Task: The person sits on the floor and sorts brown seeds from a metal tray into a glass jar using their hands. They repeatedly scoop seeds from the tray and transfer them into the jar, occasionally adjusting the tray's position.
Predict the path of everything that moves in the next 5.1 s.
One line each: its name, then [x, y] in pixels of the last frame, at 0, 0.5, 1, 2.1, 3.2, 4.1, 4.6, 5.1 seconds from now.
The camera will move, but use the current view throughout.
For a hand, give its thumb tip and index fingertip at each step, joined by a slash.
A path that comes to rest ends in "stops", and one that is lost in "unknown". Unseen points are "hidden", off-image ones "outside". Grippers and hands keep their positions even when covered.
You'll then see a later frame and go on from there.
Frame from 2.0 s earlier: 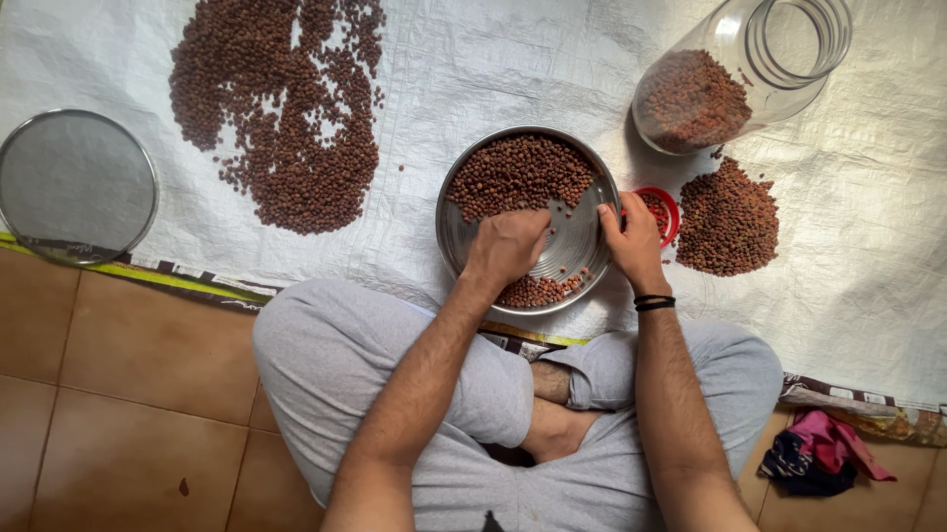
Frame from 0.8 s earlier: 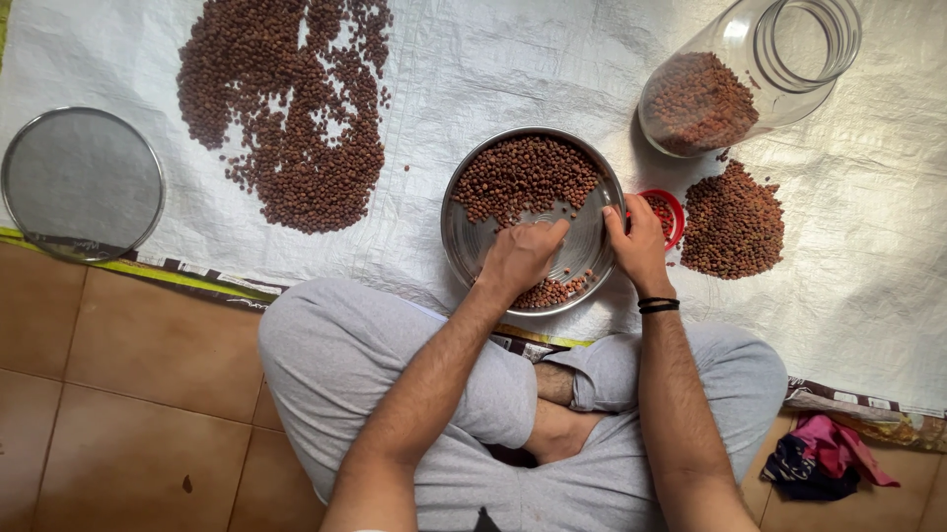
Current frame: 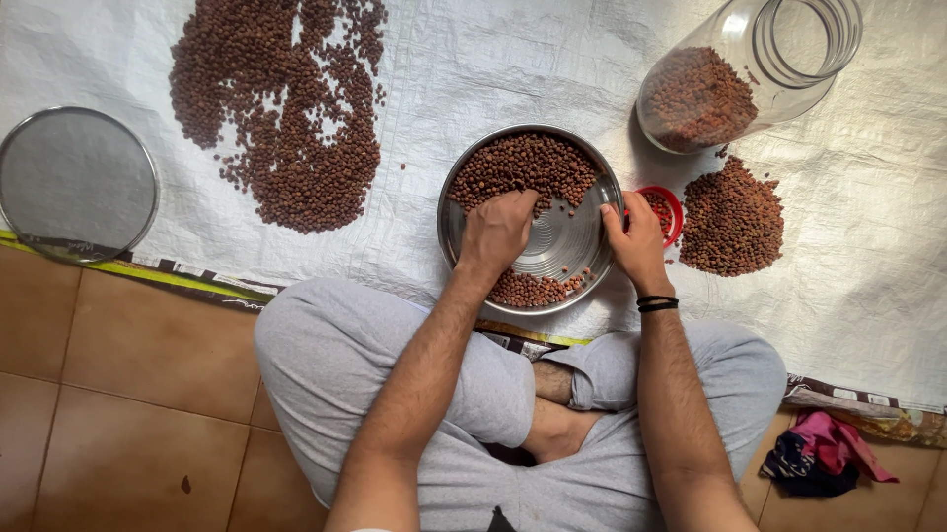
left hand: [522, 204]/[528, 204] [516, 185]/[526, 203] [532, 207]/[539, 211] [522, 201]/[526, 200] [529, 212]/[526, 211] [532, 211]/[533, 216] [534, 194]/[528, 204] [532, 205]/[535, 208]

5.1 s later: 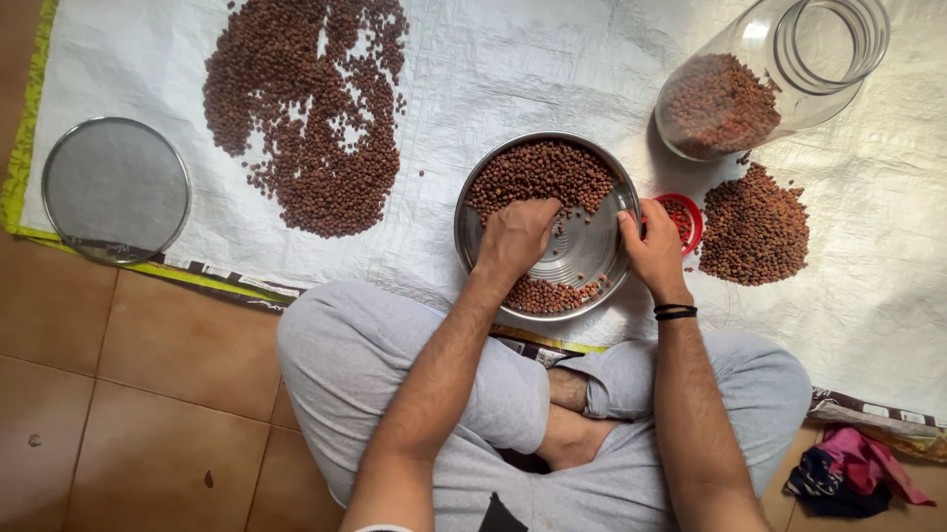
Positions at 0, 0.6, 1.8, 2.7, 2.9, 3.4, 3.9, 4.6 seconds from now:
left hand: [548, 210]/[552, 214] [550, 202]/[543, 205] [541, 224]/[539, 227] [546, 226]/[539, 223] [544, 224]/[535, 219] [553, 225]/[548, 227] [550, 222]/[552, 218] [554, 229]/[551, 233]

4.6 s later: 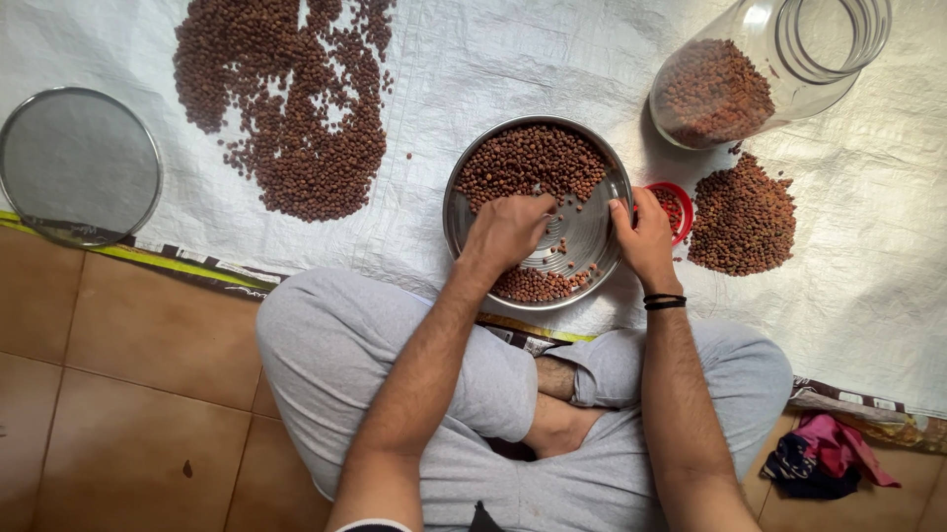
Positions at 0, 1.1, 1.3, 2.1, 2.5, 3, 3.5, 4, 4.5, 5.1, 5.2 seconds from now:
left hand: [545, 216]/[543, 219] [550, 230]/[549, 233] [563, 231]/[560, 233] [567, 235]/[580, 224] [560, 234]/[585, 218] [577, 262]/[602, 250] [588, 274]/[617, 257] [559, 247]/[551, 241] [548, 242]/[549, 240] [491, 168]/[497, 172] [499, 189]/[493, 189]

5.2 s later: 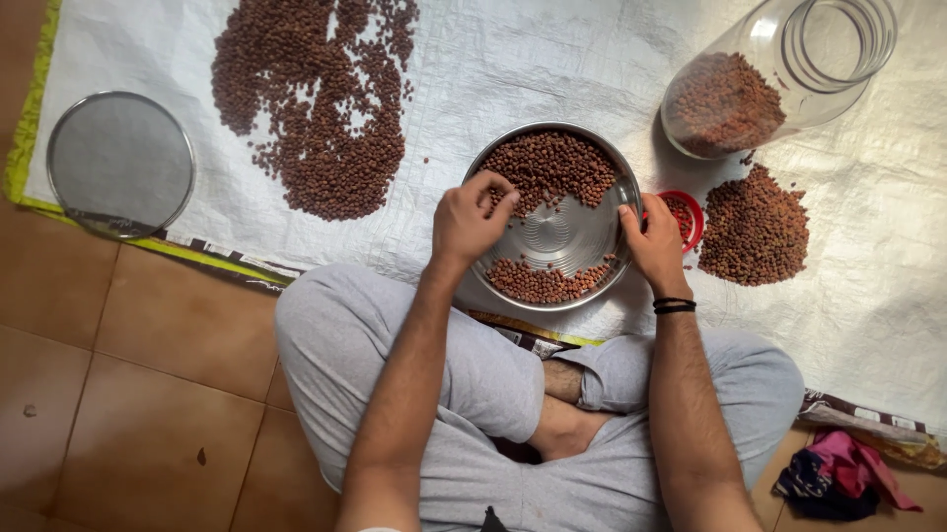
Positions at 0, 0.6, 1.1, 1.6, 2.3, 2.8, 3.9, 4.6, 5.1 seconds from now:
left hand: [510, 197]/[504, 197] [507, 229]/[501, 223] [503, 197]/[511, 213] [507, 209]/[511, 210] [497, 192]/[503, 208] [508, 208]/[506, 213] [494, 276]/[502, 278] [510, 287]/[517, 283] [516, 289]/[514, 285]

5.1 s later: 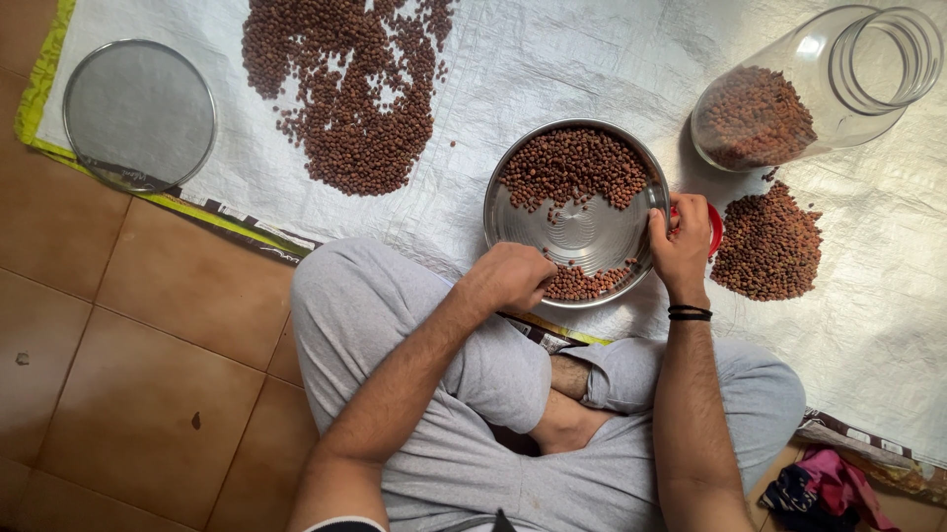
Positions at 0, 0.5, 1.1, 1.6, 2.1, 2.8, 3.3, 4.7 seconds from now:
left hand: [537, 290]/[535, 286] [550, 213]/[549, 237] [560, 219]/[558, 220] [548, 220]/[556, 218] [560, 204]/[560, 226] [540, 197]/[544, 217] [556, 210]/[564, 200] [570, 195]/[564, 221]

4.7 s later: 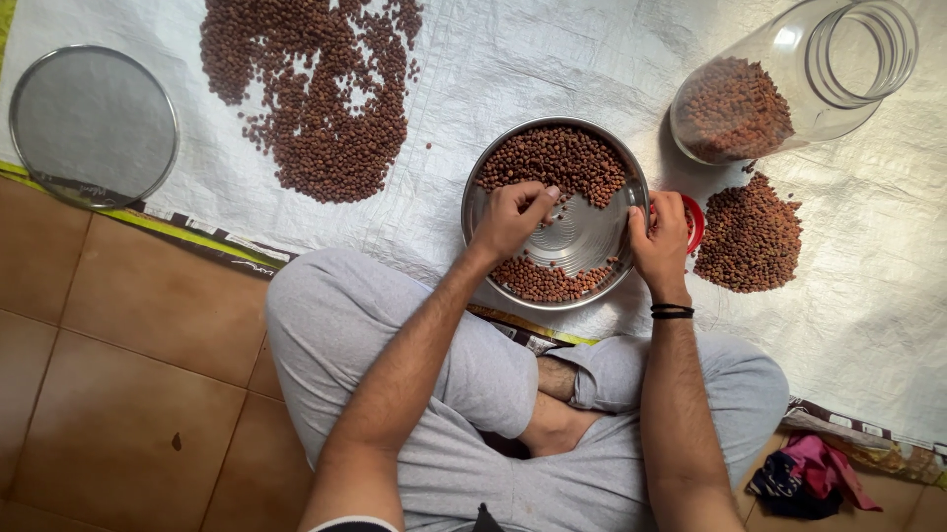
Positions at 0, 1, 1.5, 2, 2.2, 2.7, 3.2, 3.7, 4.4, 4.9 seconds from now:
left hand: [549, 192]/[545, 217] [532, 195]/[547, 187] [531, 200]/[545, 198] [548, 207]/[545, 208] [533, 185]/[535, 202] [547, 211]/[552, 216] [523, 178]/[530, 194] [542, 190]/[546, 187] [510, 163]/[520, 177] [480, 146]/[493, 164]
right hand: [634, 208]/[638, 199] [634, 209]/[637, 199] [632, 210]/[635, 200] [633, 208]/[636, 199] [633, 208]/[636, 199] [633, 207]/[636, 198] [635, 208]/[639, 198] [632, 210]/[644, 185] [641, 206]/[650, 176] [641, 202]/[652, 175]

